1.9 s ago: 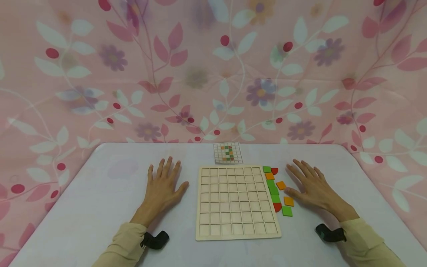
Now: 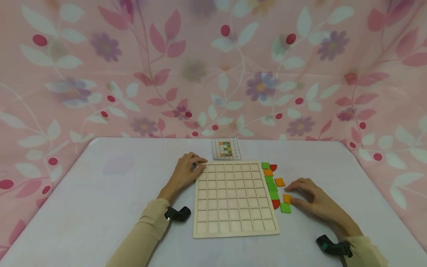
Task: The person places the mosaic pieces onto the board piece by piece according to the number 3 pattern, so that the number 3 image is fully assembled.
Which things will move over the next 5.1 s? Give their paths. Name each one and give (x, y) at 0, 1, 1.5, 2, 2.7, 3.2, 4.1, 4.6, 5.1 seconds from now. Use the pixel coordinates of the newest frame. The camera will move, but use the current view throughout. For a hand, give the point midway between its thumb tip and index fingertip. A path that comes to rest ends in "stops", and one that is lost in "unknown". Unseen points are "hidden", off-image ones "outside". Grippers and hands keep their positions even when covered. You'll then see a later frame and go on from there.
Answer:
orange square tile: (288, 199) (288, 199) (289, 195) (291, 192) (288, 187) (286, 182) (276, 173) (262, 170) (251, 169)
right hand: (288, 197) (288, 201) (290, 198) (292, 195) (289, 190) (287, 185) (277, 177) (263, 173) (252, 172)

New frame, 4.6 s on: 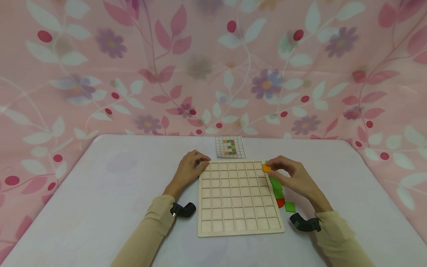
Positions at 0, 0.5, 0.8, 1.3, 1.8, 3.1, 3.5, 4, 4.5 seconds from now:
orange square tile: (267, 168) (256, 167) (250, 168) (240, 168) (235, 168) (225, 173) stops
right hand: (268, 172) (257, 170) (250, 170) (241, 170) (234, 169) (223, 174) stops

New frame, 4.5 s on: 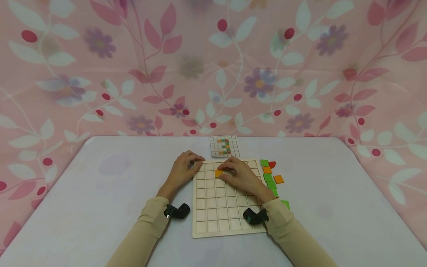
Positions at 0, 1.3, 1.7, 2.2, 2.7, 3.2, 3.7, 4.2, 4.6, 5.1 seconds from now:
right hand: (217, 174) (218, 173) (218, 173) (218, 174) (220, 172) (233, 166) (242, 161) (254, 157) (261, 158) (264, 162)

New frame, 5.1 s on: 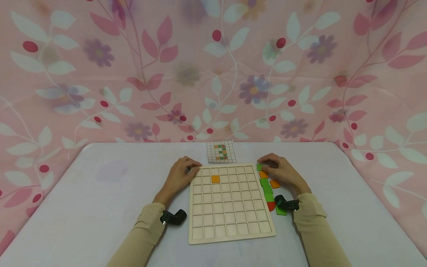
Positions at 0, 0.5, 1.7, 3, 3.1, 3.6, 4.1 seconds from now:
green square tile: (260, 167) (260, 167) (260, 166) (258, 163) (258, 163) (254, 163) (250, 165)
right hand: (260, 166) (260, 166) (259, 167) (257, 164) (257, 164) (253, 164) (249, 166)

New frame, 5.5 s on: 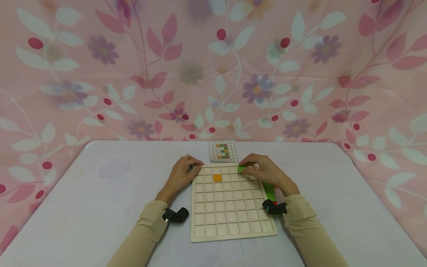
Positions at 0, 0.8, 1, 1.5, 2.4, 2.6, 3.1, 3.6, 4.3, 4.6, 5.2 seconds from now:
green square tile: (242, 169) (234, 174) (233, 175) (230, 177) stops
right hand: (240, 170) (232, 176) (231, 177) (228, 179) (225, 180) (225, 180) (223, 179) (223, 180) (224, 180) (224, 179) (231, 176)

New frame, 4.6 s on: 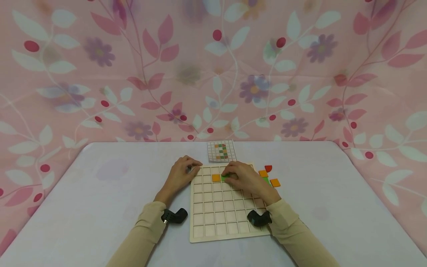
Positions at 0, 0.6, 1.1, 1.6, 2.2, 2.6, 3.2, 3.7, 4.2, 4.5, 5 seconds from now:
right hand: (222, 179) (230, 176) (245, 167) (254, 163) (265, 164) (271, 166) stops

